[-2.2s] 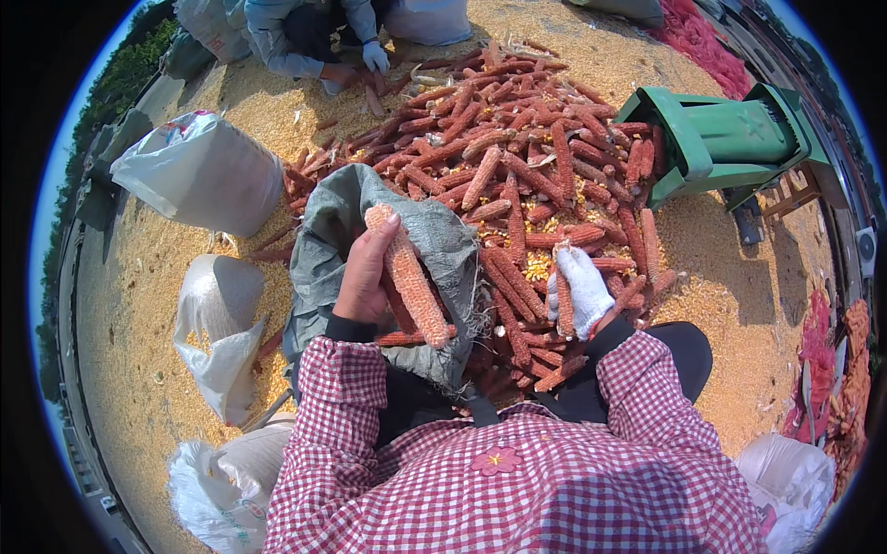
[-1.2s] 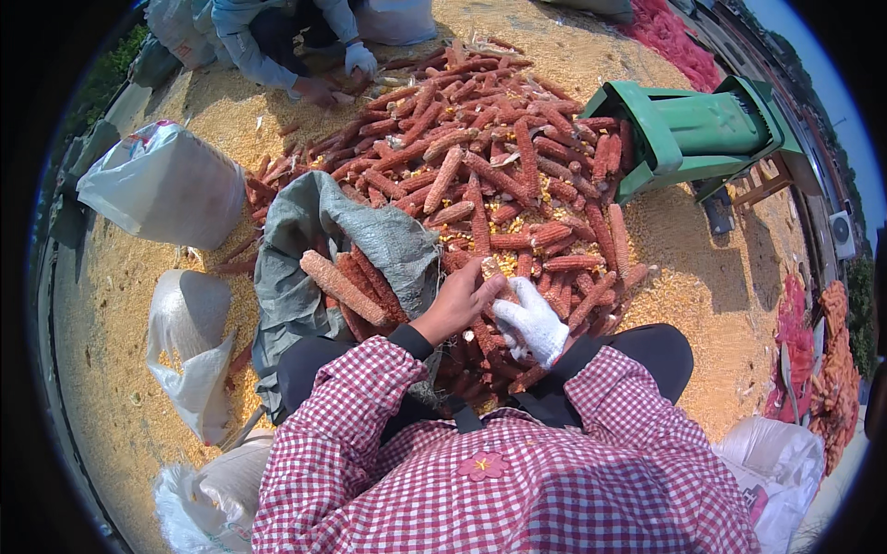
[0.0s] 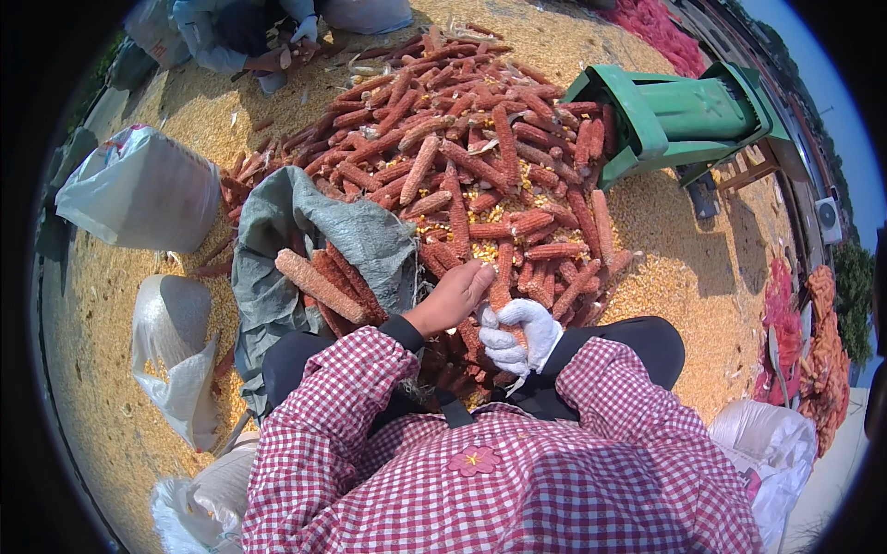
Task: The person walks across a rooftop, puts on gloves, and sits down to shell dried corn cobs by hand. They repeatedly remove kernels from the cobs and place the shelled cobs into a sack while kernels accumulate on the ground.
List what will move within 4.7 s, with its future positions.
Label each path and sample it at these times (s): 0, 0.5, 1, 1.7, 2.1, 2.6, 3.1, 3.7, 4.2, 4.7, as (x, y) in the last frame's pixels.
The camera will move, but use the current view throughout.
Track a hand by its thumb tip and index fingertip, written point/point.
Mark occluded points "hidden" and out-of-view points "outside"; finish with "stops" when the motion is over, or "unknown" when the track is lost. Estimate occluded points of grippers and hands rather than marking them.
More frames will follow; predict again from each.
grey-green woven sack: (319, 271) (319, 271) (319, 271) (319, 271) (319, 271) (319, 271) (319, 271) (329, 280) (288, 273) (311, 279)
orange-red corn cob: (507, 313) (512, 303) (500, 288) (502, 278) (497, 279) (522, 272) (480, 280) (333, 261) (292, 245) hidden
left hand: (491, 269)/(484, 283) (494, 279)/(486, 281) (492, 280)/(477, 274) (484, 277)/(485, 264) (482, 267)/(478, 272) (483, 264)/(486, 245) (437, 276)/(424, 227) (291, 299)/(290, 299) (175, 256)/(174, 236) (194, 241)/(192, 219)
right hand: (502, 308)/(493, 319) (502, 314)/(500, 316) (488, 307)/(490, 304) (506, 293)/(511, 266) (509, 291)/(507, 269) (533, 287)/(550, 231) (497, 303)/(504, 275) (348, 266)/(355, 249) (307, 264)/(303, 246) (378, 264)/(391, 242)

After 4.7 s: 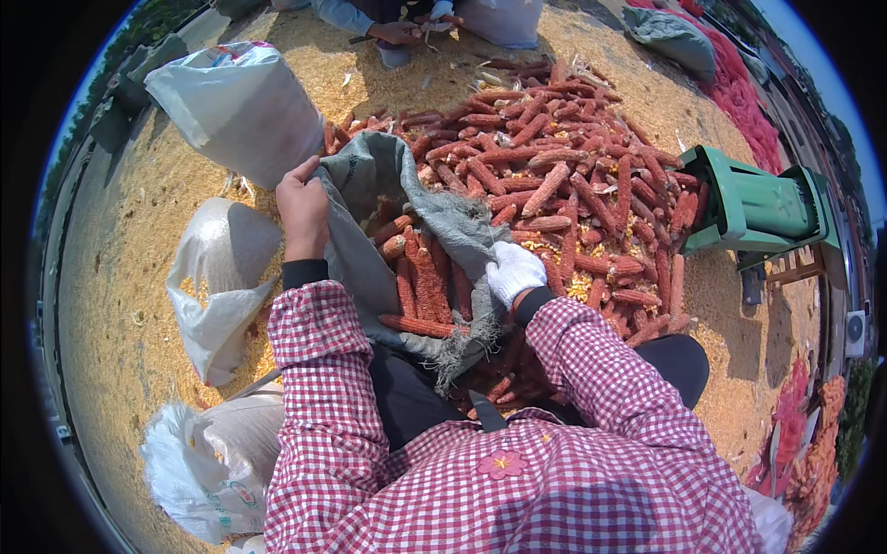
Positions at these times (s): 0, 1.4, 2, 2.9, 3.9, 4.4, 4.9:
grey-green woven sack: (409, 256) (510, 260) (531, 250) stops
pair of red corn cobs: hidden hidden (676, 293) (561, 251) (561, 251) (561, 251) hidden
bunch of three red corn cobs: hidden hidden hidden hidden (603, 289) (523, 261) (433, 253)
left hand: (306, 178)/(309, 155) (516, 222)/(522, 204) (599, 304)/(595, 263) (452, 223)/(443, 210) (606, 318)/(599, 279) (519, 276)/(530, 251) (430, 238)/(431, 238)
right hand: (481, 262)/(497, 247) (619, 282)/(629, 236) (631, 271)/(627, 242) (630, 274)/(627, 240) (639, 253)/(642, 234) (591, 281)/(601, 252) (621, 268)/(624, 252)

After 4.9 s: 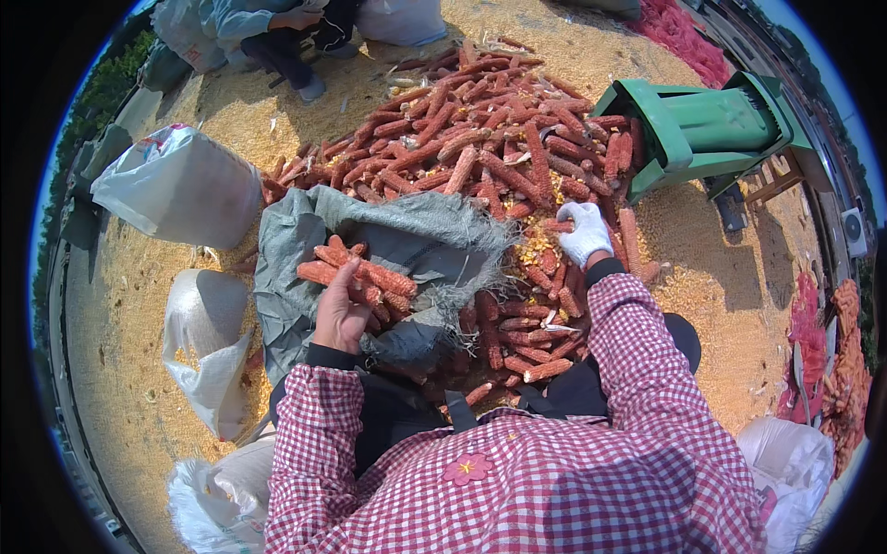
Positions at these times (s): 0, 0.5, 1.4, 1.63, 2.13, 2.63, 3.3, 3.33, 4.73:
long and short red corn cob pair: (560, 226) (684, 232) (447, 286) (380, 286) (399, 269) (399, 269) (399, 269) (399, 269) hidden
red and pale corn cob pair: hidden hidden (617, 230) (619, 227) (647, 238) (568, 282) (482, 282) (475, 282) (359, 284)
left hand: (351, 261)/(359, 259) (483, 263)/(487, 251) (446, 270)/(464, 223) (370, 237)/(367, 220) (472, 248)/(480, 241) (504, 229)/(498, 222) (483, 240)/(474, 223) (472, 237)/(469, 224) (444, 242)/(447, 238)
right hand: (565, 234)/(564, 217) (706, 228)/(715, 222) (611, 251)/(633, 218) (611, 252)/(629, 212) (642, 235)/(639, 218) (559, 290)/(556, 253) (522, 284)/(525, 238) (530, 265)/(533, 231) (553, 195)/(575, 169)

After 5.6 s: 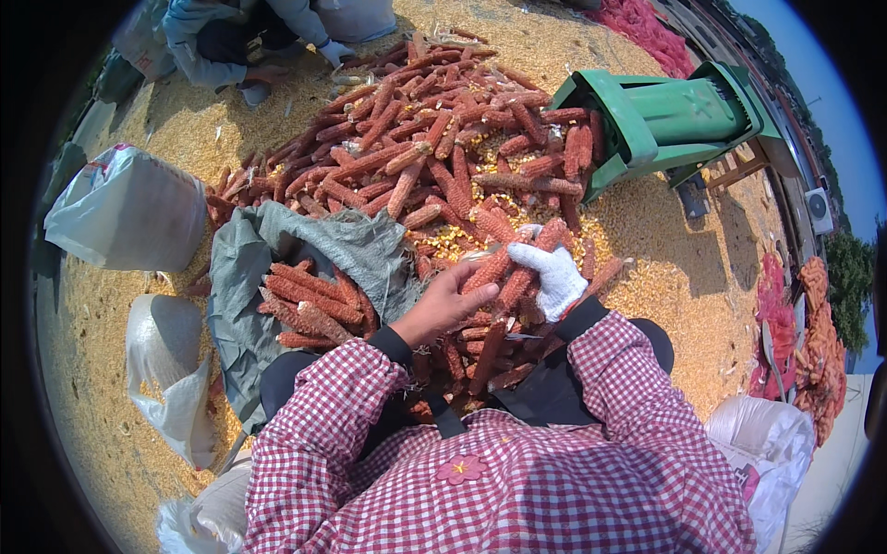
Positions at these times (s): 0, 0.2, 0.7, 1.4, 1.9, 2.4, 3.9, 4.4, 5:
grey-green woven sack: (308, 288) (308, 288) (308, 288) (308, 288) (294, 310) (298, 296) (298, 296) (298, 296) (318, 301)
bunch of red corn cobs: (510, 270) (486, 254) (475, 277) (368, 252) (310, 280) (298, 274) (298, 274) hidden hidden
bunch of red and tan corn cobs: hidden hidden hidden hidden hidden (401, 196) (399, 252) (298, 269) (296, 284)
pair of long red corn cobs: hidden hidden hidden hidden hidden hidden hidden (457, 211) (511, 247)
left hand: (497, 289)/(495, 268) (451, 245)/(448, 244) (468, 258)/(465, 246) (384, 256)/(376, 227) (298, 272)/(282, 267) (320, 249)/(305, 238) (435, 285)/(408, 241) (328, 301)/(290, 249) (246, 281)/(225, 290)
right hand: (515, 246)/(512, 235) (519, 249)/(520, 237) (492, 268)/(486, 243) (489, 231)/(485, 222) (376, 268)/(385, 239) (410, 193)/(392, 171) (451, 283)/(455, 224) (469, 219)/(444, 211) (535, 230)/(522, 197)

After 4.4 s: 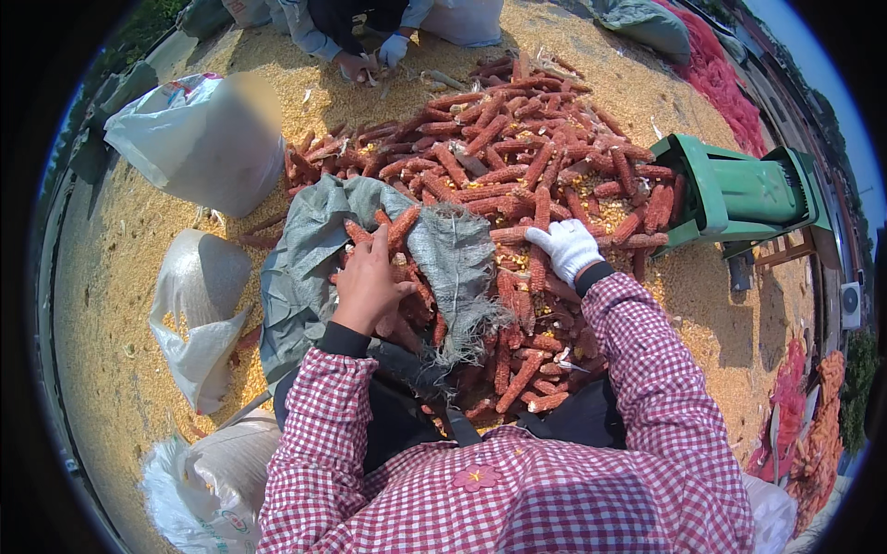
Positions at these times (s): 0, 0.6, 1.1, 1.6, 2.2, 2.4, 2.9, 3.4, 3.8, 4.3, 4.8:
grey-green woven sack: (377, 277) (391, 285) (383, 280) (350, 297) (348, 287) (355, 281) (355, 284) (359, 280) (327, 264) (382, 257) (387, 256)
pair of long red corn cobs: (543, 235) (602, 282) (528, 299) (493, 289) (334, 292) (334, 292) (334, 292) (334, 292) hidden hidden hidden
red corn cob: hidden hidden hidden hidden (453, 321) (454, 311) (480, 292) (370, 296) hidden hidden hidden
left hand: (407, 288)/(381, 228) (324, 247)/(298, 250) (313, 279)/(309, 280) (251, 290)/(268, 285) (229, 291)/(241, 280) (236, 282)/(247, 270) (237, 280)/(247, 269) (233, 285)/(244, 271) (170, 363)/(177, 336) (243, 297)/(254, 283) (413, 261)/(410, 218)
right hand: (552, 246)/(530, 232) (624, 272)/(617, 239) (545, 280)/(517, 271) (504, 266)/(487, 260) (440, 359)/(453, 306) (448, 326)/(451, 297) (512, 249)/(528, 254) (434, 292)/(451, 277) (515, 120)/(524, 121) (553, 219)/(569, 194) (625, 200)/(641, 179)

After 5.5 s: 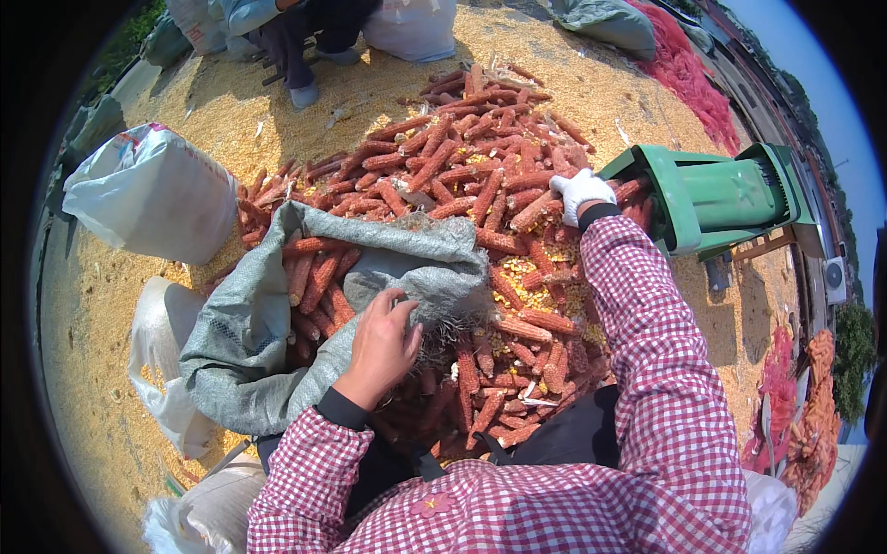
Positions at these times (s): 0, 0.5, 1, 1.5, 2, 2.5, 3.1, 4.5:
pair of dark red corn cobs: (547, 208) (546, 307) (555, 370) (497, 357) (491, 352) (449, 340) (464, 366) (365, 348)
orange corn cob: hidden hidden hidden hidden hidden (536, 382) (536, 382) (514, 358)
left hand: (416, 326)/(412, 303) (457, 376)/(461, 348) (514, 393)/(519, 341) (483, 363)/(487, 344) (503, 370)/(497, 320) (462, 342)/(474, 313) (478, 398)/(494, 353) (348, 319)/(331, 289)
right hand: (563, 207)/(563, 183) (558, 338)/(551, 319) (567, 374)/(572, 349) (515, 388)/(528, 341) (511, 405)/(519, 366) (557, 392)/(565, 357) (547, 328)/(546, 323) (522, 341)/(513, 294)

